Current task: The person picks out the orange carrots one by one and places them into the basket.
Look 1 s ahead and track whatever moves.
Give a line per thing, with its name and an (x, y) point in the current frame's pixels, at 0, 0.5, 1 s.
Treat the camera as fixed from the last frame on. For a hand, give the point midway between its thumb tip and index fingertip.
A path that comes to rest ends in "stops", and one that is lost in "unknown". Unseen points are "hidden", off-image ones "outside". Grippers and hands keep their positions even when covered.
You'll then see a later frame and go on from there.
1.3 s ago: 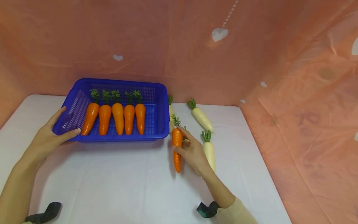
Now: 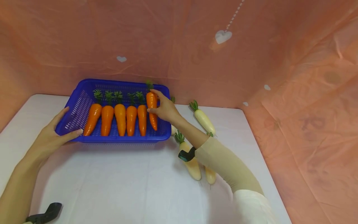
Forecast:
orange carrot with green top: (152, 109) (147, 112) (150, 117)

